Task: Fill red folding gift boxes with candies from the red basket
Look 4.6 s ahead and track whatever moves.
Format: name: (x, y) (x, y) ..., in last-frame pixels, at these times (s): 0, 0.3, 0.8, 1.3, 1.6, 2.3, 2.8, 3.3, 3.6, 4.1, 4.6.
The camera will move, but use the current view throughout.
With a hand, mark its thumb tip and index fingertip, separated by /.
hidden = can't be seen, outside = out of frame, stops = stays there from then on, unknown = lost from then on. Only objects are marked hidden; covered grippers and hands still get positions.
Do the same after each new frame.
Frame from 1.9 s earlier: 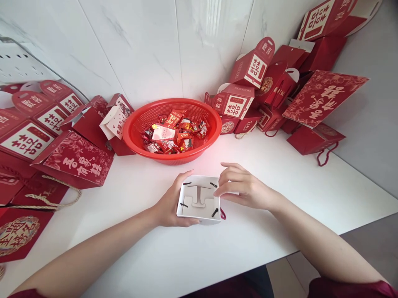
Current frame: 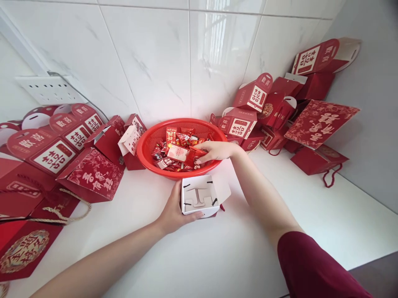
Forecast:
red candy packet: (195, 155) (192, 156) (194, 148) (197, 145) (195, 145) (198, 145) (196, 146) (195, 147) (196, 150) (195, 150) (190, 148)
right hand: (197, 164)/(192, 162) (194, 159)/(196, 165) (191, 143)/(195, 150) (197, 140)/(203, 149) (194, 147)/(194, 142) (199, 145)/(198, 141) (196, 142)/(197, 142) (195, 142)/(196, 146) (196, 141)/(199, 146) (195, 142)/(197, 147) (197, 146)/(195, 145)

